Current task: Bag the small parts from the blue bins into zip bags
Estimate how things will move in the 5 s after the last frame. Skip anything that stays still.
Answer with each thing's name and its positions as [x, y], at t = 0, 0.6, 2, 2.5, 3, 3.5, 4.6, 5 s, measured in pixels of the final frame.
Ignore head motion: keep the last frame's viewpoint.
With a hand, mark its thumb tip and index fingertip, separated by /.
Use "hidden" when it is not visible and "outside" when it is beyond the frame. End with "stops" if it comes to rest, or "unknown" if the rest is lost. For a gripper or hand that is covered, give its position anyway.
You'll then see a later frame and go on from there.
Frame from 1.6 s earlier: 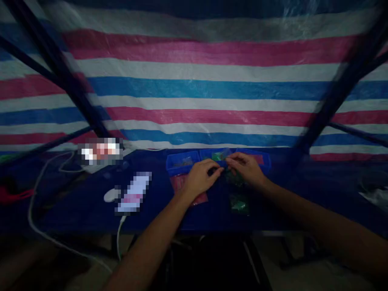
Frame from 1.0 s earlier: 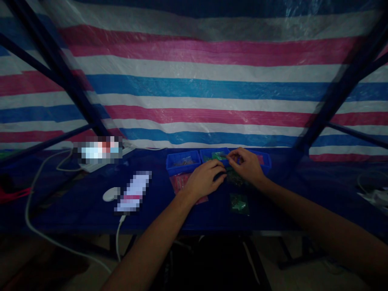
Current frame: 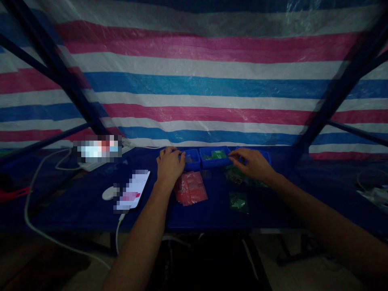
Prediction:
left hand: [186, 153]/[183, 155] [204, 156]/[206, 156] [218, 170]/[220, 155] [218, 166]/[219, 163] [216, 166]/[219, 156] [218, 166]/[220, 159] [218, 166]/[220, 159] [218, 164]/[219, 153]
right hand: [233, 159]/[230, 157] [236, 183]/[231, 179] [225, 164]/[224, 162] [222, 167]/[224, 156] [222, 167]/[223, 158] [223, 165]/[224, 158] [222, 166]/[223, 160] [224, 162]/[225, 158]

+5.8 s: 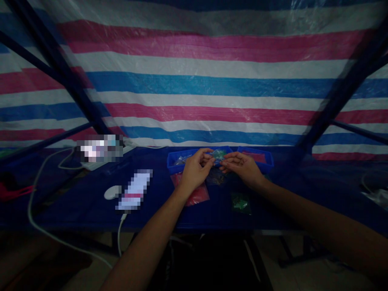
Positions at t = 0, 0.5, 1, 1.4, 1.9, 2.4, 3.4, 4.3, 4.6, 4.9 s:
small clear zip bag: [217, 158] [221, 162] [221, 160] [220, 161] [231, 157] [230, 158] [228, 158] [225, 161] [219, 164] [217, 164]
left hand: [214, 160]/[215, 153] [220, 168]/[222, 158] [221, 164]/[220, 151] [217, 163]/[219, 162] [231, 190]/[239, 189] [230, 189]/[235, 191] [225, 186]/[230, 187] [222, 175]/[227, 175] [214, 166]/[220, 165] [212, 164]/[217, 161]
right hand: [225, 164]/[226, 159] [226, 164]/[227, 159] [226, 164]/[227, 156] [225, 165]/[224, 160] [232, 157]/[230, 153] [229, 159]/[228, 155] [228, 161]/[226, 158] [227, 162]/[224, 159] [223, 168]/[220, 160] [222, 171]/[219, 164]

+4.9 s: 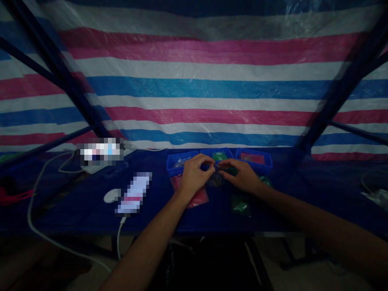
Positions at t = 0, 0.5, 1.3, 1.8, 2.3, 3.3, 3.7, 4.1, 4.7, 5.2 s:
small clear zip bag: [216, 167] [220, 164] [221, 162] [220, 162] [220, 162] [221, 163] [210, 162] hidden hidden hidden
small clear zip bag: hidden hidden hidden hidden hidden hidden hidden [211, 176] [214, 176] [220, 165]
left hand: [211, 166]/[216, 164] [217, 166]/[221, 164] [219, 166]/[223, 161] [217, 165]/[222, 161] [220, 166]/[221, 158] [220, 168]/[222, 159] [209, 162]/[212, 162] [190, 159]/[191, 156] [197, 161]/[198, 154] [205, 158]/[206, 156]
right hand: [221, 173]/[218, 166] [223, 167]/[222, 163] [225, 165]/[224, 162] [225, 165]/[224, 162] [224, 166]/[224, 163] [223, 170]/[224, 165] [225, 165]/[224, 161] [220, 182]/[214, 175] [221, 181]/[217, 180] [224, 167]/[222, 163]

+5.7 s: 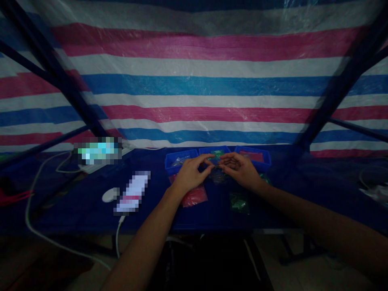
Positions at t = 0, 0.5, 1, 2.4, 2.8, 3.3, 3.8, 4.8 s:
left hand: [213, 167]/[216, 157] [219, 172]/[223, 158] [220, 173]/[225, 161] [214, 171]/[217, 169] [215, 174]/[215, 174] [217, 166]/[217, 163] [213, 163]/[216, 161] [217, 167]/[218, 164]
right hand: [221, 168]/[221, 159] [223, 175]/[219, 163] [222, 177]/[218, 163] [221, 170]/[220, 160] [219, 173]/[217, 163] [222, 167]/[222, 159] [221, 171]/[220, 167] [222, 168]/[218, 165]

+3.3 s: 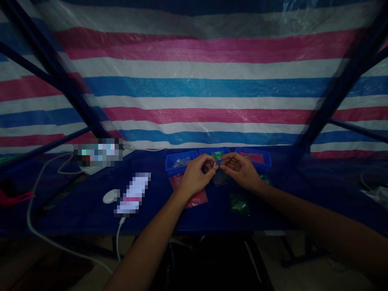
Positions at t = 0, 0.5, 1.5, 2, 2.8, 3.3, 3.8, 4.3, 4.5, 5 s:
small clear zip bag: [218, 166] [215, 168] [218, 165] [220, 161] [190, 159] hidden hidden hidden hidden hidden
red zip bag: [198, 196] [198, 196] [198, 196] [198, 196] [198, 196] [197, 188] [206, 185] [216, 169] [221, 162] [214, 167]
left hand: [217, 167]/[218, 164] [213, 164]/[216, 162] [217, 169]/[218, 165] [218, 165]/[223, 156] [187, 159]/[193, 157] [191, 154]/[192, 155] [195, 154]/[197, 154] [213, 169]/[215, 160] [210, 163]/[208, 160] [213, 166]/[213, 157]
right hand: [222, 168]/[222, 160] [221, 172]/[220, 168] [222, 169]/[218, 167] [225, 165]/[222, 158] [219, 175]/[216, 172] [213, 204]/[203, 190] [214, 186]/[207, 180] [221, 169]/[223, 154] [222, 166]/[225, 151] [220, 171]/[221, 164]

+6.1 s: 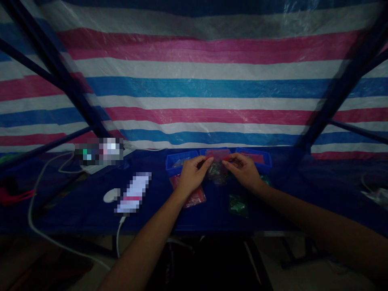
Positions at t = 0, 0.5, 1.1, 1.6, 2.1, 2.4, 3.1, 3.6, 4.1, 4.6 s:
red zip bag: [218, 161] [220, 160] [221, 165] [223, 160] [249, 146] [246, 154] [248, 156] stops
green zip bag: hidden hidden hidden hidden [236, 172] [236, 172] [232, 171] [223, 169] [219, 167] [222, 164]
left hand: [213, 160]/[213, 167] [222, 169]/[221, 161] [217, 163]/[221, 164] [214, 161]/[216, 156] [213, 161]/[215, 157] [214, 162]/[216, 158] [216, 167]/[220, 164] [221, 175]/[223, 162] [219, 173]/[222, 158] [218, 170]/[222, 165]
right hand: [224, 163]/[225, 161] [224, 166]/[226, 163] [222, 167]/[226, 153] [229, 158]/[230, 156] [250, 148]/[246, 145] [244, 156]/[245, 155] [230, 174]/[226, 168] [225, 171]/[221, 168] [223, 172]/[221, 166] [227, 160]/[223, 158]

